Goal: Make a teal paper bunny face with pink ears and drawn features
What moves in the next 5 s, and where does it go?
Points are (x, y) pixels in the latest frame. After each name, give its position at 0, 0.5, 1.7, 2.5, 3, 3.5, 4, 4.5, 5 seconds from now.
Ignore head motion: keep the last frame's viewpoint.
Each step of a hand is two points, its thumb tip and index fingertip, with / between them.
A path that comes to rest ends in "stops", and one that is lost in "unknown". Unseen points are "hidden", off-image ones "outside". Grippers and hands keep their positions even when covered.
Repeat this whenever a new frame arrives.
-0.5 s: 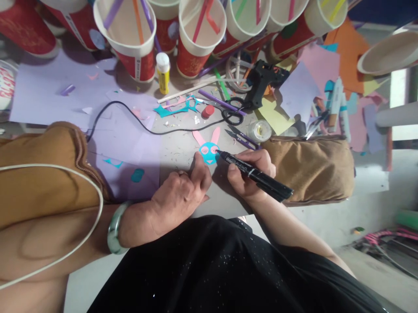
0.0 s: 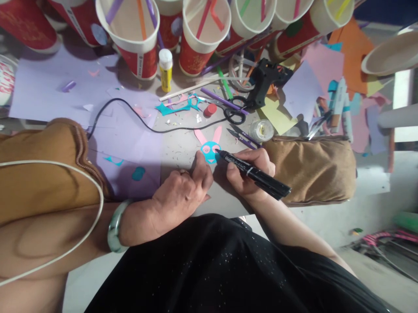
black marker pen: (257, 175) (258, 175) (264, 178) (243, 176) stops
right hand: (228, 162)/(235, 160) (228, 163)/(234, 159) (230, 165)/(239, 160) (217, 168)/(224, 163) stops

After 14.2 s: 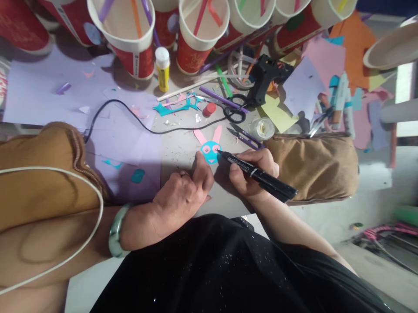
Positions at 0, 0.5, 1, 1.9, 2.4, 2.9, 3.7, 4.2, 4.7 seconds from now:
black marker pen: (261, 176) (260, 175) (258, 174) (260, 175) (266, 178) (247, 176) (248, 178) (271, 173) (296, 168)
left hand: (202, 190)/(206, 164) (202, 190)/(206, 164) (202, 190)/(206, 163) (202, 190)/(206, 165) (202, 189)/(206, 164) (202, 190)/(206, 164) (202, 190)/(206, 164) (207, 190)/(207, 165) (211, 197)/(203, 181)
right hand: (229, 163)/(237, 159) (229, 164)/(237, 159) (227, 163)/(235, 158) (230, 162)/(238, 160) (233, 165)/(243, 160) (220, 165)/(228, 162) (221, 167)/(230, 163) unknown

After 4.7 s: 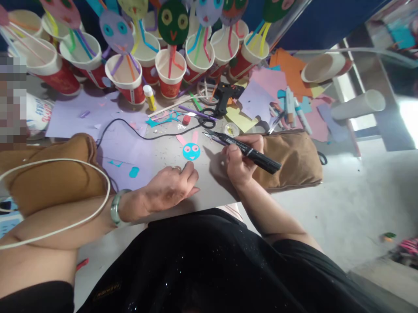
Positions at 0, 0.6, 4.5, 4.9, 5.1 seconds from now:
black marker pen: (248, 152) (246, 153) (256, 168) (256, 169) (259, 172)
right hand: (231, 144)/(233, 141) (237, 140)/(238, 129) (240, 160)/(248, 153) (237, 162)/(248, 154) (239, 163)/(249, 156)

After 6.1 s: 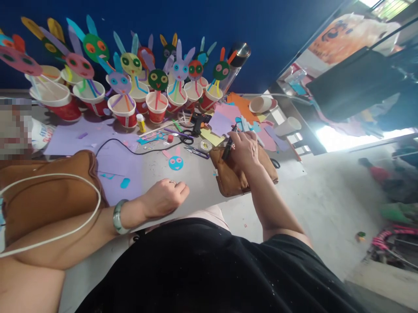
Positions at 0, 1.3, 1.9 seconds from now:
black marker pen: (229, 143) hidden (230, 132)
right hand: (231, 142)/(226, 135) (218, 132)/(214, 131) (225, 138)/(231, 133)

